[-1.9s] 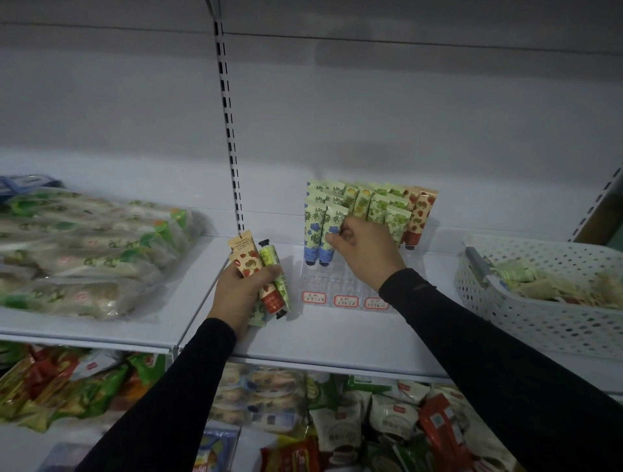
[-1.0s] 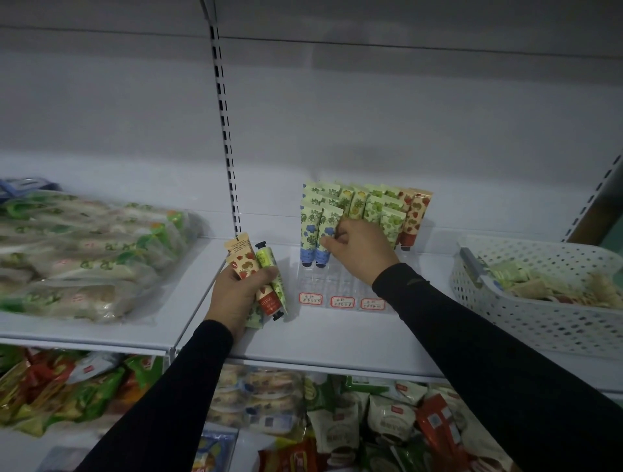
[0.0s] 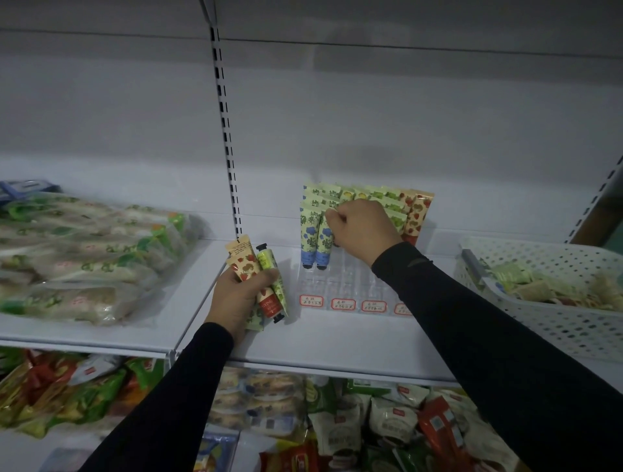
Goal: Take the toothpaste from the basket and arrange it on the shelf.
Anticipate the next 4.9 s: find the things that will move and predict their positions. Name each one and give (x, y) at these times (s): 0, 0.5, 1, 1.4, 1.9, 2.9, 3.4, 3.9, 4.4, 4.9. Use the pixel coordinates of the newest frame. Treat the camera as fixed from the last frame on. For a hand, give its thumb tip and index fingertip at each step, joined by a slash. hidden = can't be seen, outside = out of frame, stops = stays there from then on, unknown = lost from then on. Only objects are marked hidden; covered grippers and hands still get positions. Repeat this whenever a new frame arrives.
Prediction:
lime green patterned tube: (273, 275) (273, 275) (273, 275) (294, 286) (319, 280) (427, 247) (430, 255) (427, 261) (422, 266) (427, 267)
orange and red patterned tube: (244, 243) (244, 243) (242, 239) (258, 240) (253, 242) (257, 253) stops
orange and red patterned tube: (255, 281) (255, 282) (254, 279) (268, 284) (265, 283) (267, 289) stops
left hand: (275, 274)/(270, 271) (275, 273)/(270, 272) (276, 269)/(269, 264) (297, 273)/(290, 267) (286, 266)/(279, 264) (285, 273)/(282, 274) stops
right hand: (332, 204)/(349, 230) (330, 205)/(351, 239) (328, 231)/(341, 260) (291, 272)/(294, 263) (320, 276)/(307, 273) (406, 202)/(410, 231) (411, 215)/(414, 242) (403, 223)/(410, 248) (399, 227)/(406, 252) (397, 226)/(420, 254)

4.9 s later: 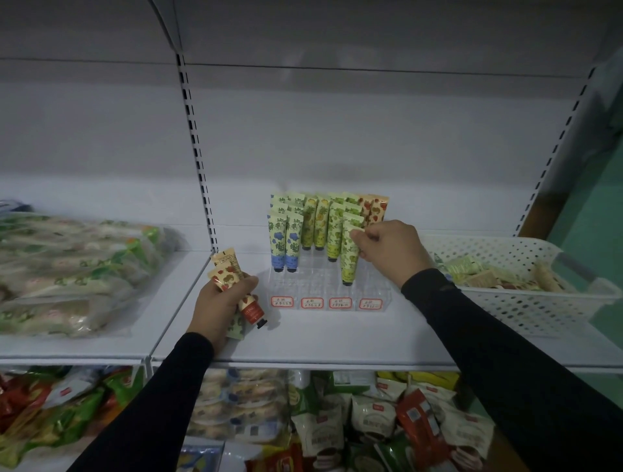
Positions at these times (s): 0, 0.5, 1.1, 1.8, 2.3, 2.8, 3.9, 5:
orange and red patterned tube: (226, 261) (226, 260) (226, 260) (227, 260) (226, 260) (225, 260) (305, 271) (381, 220)
orange and red patterned tube: (239, 296) (240, 296) (239, 295) (240, 295) (239, 295) (238, 294) (274, 315) (246, 298)
green and blue floral tube: (236, 327) (236, 327) (236, 327) (236, 327) (236, 327) (234, 325) (256, 341) (248, 328)
left hand: (255, 279)/(253, 280) (256, 279)/(253, 280) (254, 280)/(252, 281) (255, 280)/(253, 281) (254, 281)/(252, 281) (252, 278)/(250, 279) (305, 293)/(306, 297) (261, 276)/(264, 281)
right hand: (355, 227)/(375, 252) (355, 229)/(375, 255) (347, 227)/(362, 253) (356, 233)/(366, 250) (355, 229)/(357, 245) (373, 208)/(370, 227) (317, 242)/(309, 249) (389, 202)/(385, 202)

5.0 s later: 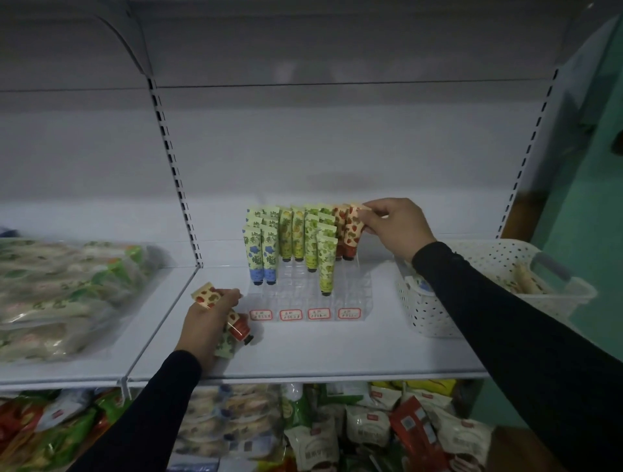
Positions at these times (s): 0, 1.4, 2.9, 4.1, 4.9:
orange and red patterned tube: (354, 230) (343, 242) (343, 241) hidden (345, 240)
orange and red patterned tube: (224, 313) (225, 315) (227, 314) (336, 259) (370, 232)
green and blue floral tube: (226, 344) (226, 346) (227, 347) (303, 326) (316, 339)
left hand: (239, 291)/(242, 295) (240, 295)/(239, 297) (245, 289)/(244, 296) (334, 290)/(332, 282) (335, 311)/(341, 323)
right hand: (360, 211)/(357, 211) (342, 221)/(345, 224) (352, 207)/(348, 229) (337, 248)/(331, 260) (377, 211)/(378, 217)

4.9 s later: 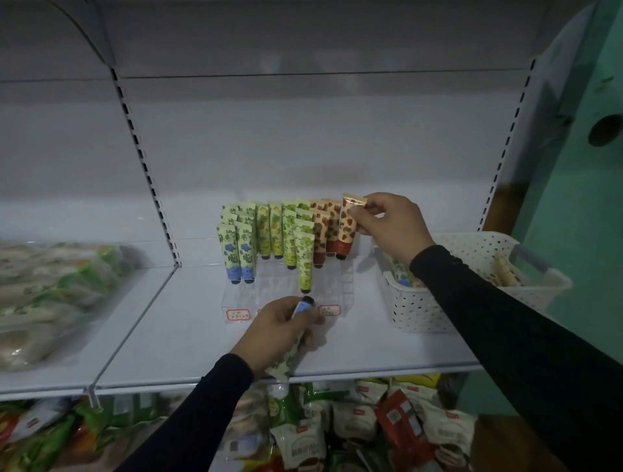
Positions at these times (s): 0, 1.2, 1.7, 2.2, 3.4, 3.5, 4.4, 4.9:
orange and red patterned tube: (348, 227) (334, 238) stops
green and blue floral tube: (293, 338) (296, 332) (296, 333) (296, 332) (278, 282) (283, 283) (260, 256) (237, 255)
left hand: (313, 309)/(319, 321) (314, 319)/(314, 313) (315, 319)/(315, 313) (315, 318)/(315, 315) (277, 261)/(283, 262) (271, 264)/(276, 268) (221, 310)/(217, 308) (224, 330)/(210, 326)
right hand: (354, 206)/(356, 211) (339, 209)/(345, 228) (337, 210)/(352, 233) (335, 211)/(349, 235) (279, 308)/(280, 270) (282, 302)/(282, 272) (268, 233)/(278, 253) (242, 233)/(252, 239)

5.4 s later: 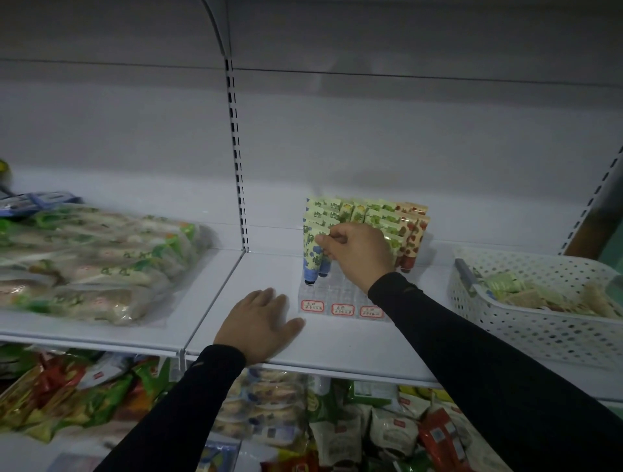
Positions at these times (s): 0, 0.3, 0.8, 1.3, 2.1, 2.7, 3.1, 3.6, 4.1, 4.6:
orange and red patterned tube: hidden hidden hidden hidden hidden hidden (548, 312) (557, 312) (557, 303) (578, 267)
bunch of green and orange tubes: hidden hidden hidden hidden hidden hidden (525, 295) (528, 290) (521, 260) (499, 236)
left hand: (303, 320)/(283, 309) (301, 320)/(281, 310) (302, 320)/(282, 305) (303, 317)/(280, 315) (397, 260)/(383, 242) (537, 300)/(514, 282) (521, 315)/(501, 292) (524, 317)/(517, 304) (535, 270)/(527, 261) (521, 231)/(517, 220)
right hand: (319, 233)/(331, 248) (314, 237)/(328, 251) (314, 238)/(328, 251) (311, 236)/(328, 255) (458, 247)/(456, 229) (552, 299)/(540, 270) (544, 309)/(525, 272) (558, 314)/(528, 280) (559, 315)/(532, 286) (554, 261)/(557, 258)

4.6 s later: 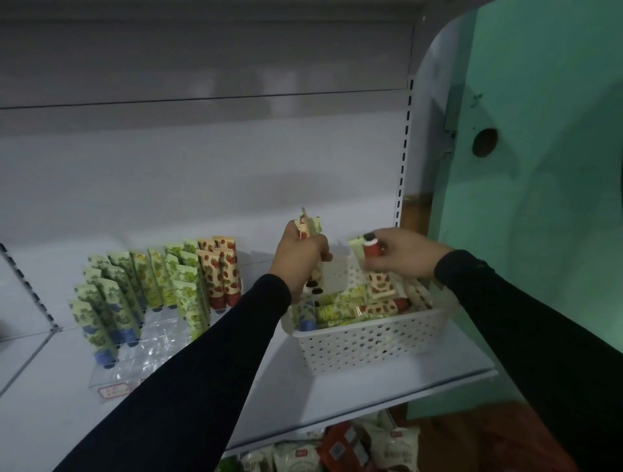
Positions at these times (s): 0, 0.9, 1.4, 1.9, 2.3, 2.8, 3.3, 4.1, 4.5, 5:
orange and red patterned tube: (377, 267) (256, 280) (206, 304) (232, 287) (218, 291) (215, 291) stops
bunch of green and orange tubes: (311, 250) (202, 310) (155, 311) (131, 355) (135, 376) (141, 373) stops
left hand: (323, 243)/(319, 232) (212, 294)/(214, 285) (162, 293)/(166, 281) (139, 334)/(137, 320) (144, 357)/(144, 340) (150, 355)/(152, 340) (150, 356)/(152, 338) (153, 356)/(153, 338) stops
right hand: (357, 266)/(364, 259) (242, 238)/(242, 256) (203, 307)/(205, 300) (225, 290)/(247, 299) (212, 293)/(237, 295) (213, 288)/(232, 294) (212, 290)/(231, 296) stops

